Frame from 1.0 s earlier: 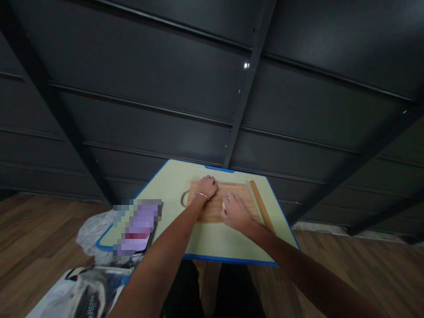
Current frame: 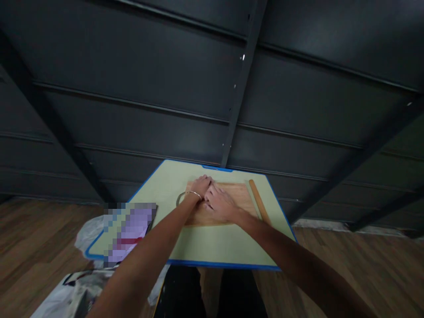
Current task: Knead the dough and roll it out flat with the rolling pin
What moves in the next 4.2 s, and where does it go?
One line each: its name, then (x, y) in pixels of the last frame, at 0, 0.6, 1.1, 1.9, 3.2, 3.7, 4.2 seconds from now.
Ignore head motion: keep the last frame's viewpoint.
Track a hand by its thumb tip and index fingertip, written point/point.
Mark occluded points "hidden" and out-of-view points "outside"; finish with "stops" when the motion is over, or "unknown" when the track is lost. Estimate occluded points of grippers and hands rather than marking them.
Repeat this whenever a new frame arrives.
wooden rolling pin: (260, 203) (260, 203) (260, 203) (260, 203) (259, 198) (259, 197) (243, 187)
right hand: (205, 206)/(205, 200) (218, 198)/(223, 198) (216, 202)/(216, 204) (206, 199)/(207, 198) (257, 200)/(258, 201) (255, 198)/(257, 200) (237, 187)/(239, 187)

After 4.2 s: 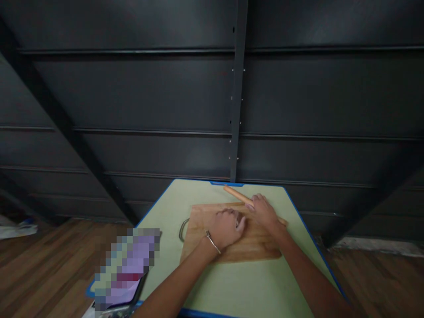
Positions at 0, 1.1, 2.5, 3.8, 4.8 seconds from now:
white dough ball: hidden (231, 226) (224, 235) hidden (239, 238)
wooden rolling pin: (254, 205) (259, 216) stops
left hand: (243, 219)/(237, 222) (236, 223)/(233, 231) (234, 233)/(225, 230) (246, 227)/(243, 234) (249, 241)/(243, 236)
right hand: (248, 204)/(251, 204) (247, 213)/(251, 209) stops

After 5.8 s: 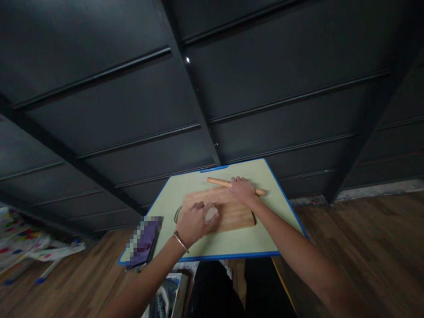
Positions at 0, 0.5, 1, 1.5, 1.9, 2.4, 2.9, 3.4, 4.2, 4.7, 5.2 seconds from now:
white dough ball: (211, 215) hidden hidden hidden (222, 207) (205, 206) (216, 206) (214, 206) (211, 205) (210, 206) (211, 211)
left hand: (216, 214)/(214, 209) (227, 206)/(225, 212) (230, 207)/(231, 210) (230, 206)/(229, 207) (230, 211)/(222, 203) (205, 195)/(212, 195) (222, 202)/(221, 207) (219, 194)/(217, 205) (219, 209)/(206, 198) (213, 210)/(206, 204) (220, 214)/(219, 205)

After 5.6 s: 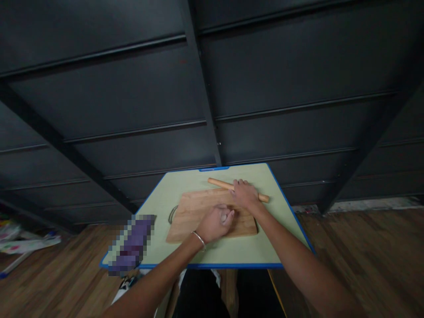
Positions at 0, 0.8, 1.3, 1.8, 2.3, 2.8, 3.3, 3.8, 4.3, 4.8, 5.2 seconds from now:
white dough ball: (225, 217) (228, 220) (231, 222) (208, 209) (207, 205) (209, 204) (213, 206) (214, 208) (214, 209) stops
left hand: (234, 212)/(228, 225) (236, 212)/(238, 215) (241, 217)/(239, 224) (219, 187)/(215, 204) (220, 185)/(216, 189) (217, 195)/(216, 200) (218, 197)/(218, 205) (222, 200)/(223, 201) (227, 200)/(225, 205) (221, 194)/(218, 194) (209, 189)/(207, 187)

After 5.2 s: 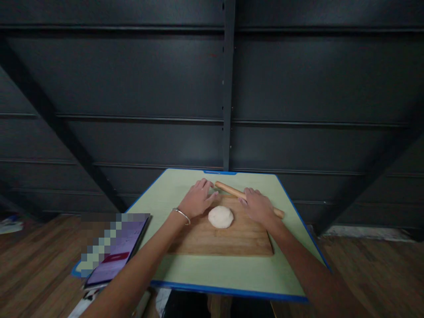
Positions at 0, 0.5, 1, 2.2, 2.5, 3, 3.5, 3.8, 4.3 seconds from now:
wooden rolling pin: (249, 199) (248, 193) (238, 201) (234, 201) (234, 203) (233, 207) (233, 213) (234, 217) (234, 221)
left hand: (218, 193)/(215, 191) (203, 190)/(202, 186) (192, 180)/(196, 181) (220, 189)/(217, 189) (218, 193)/(218, 193) (217, 202)/(215, 203) (218, 208)/(215, 207) (217, 211)/(215, 211) (219, 216)/(219, 211)
right hand: (242, 198)/(245, 196) (244, 195)/(246, 197) (233, 204)/(236, 200) (236, 190)/(240, 193) (235, 193)/(239, 195) (234, 198)/(239, 201) (233, 206)/(240, 209) (234, 211)/(238, 212) (234, 220)/(237, 212)

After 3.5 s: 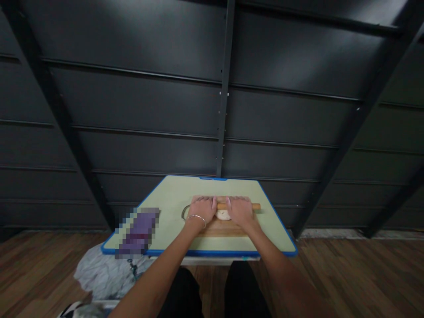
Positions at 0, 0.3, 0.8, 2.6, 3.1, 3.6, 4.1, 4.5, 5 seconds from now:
right hand: (227, 199)/(231, 203) (227, 202)/(230, 206) (228, 208)/(229, 205) (229, 204)/(228, 199) (224, 200)/(227, 200) (222, 195)/(225, 193) (225, 184)/(228, 187) (227, 181)/(232, 186) (226, 184)/(231, 187)

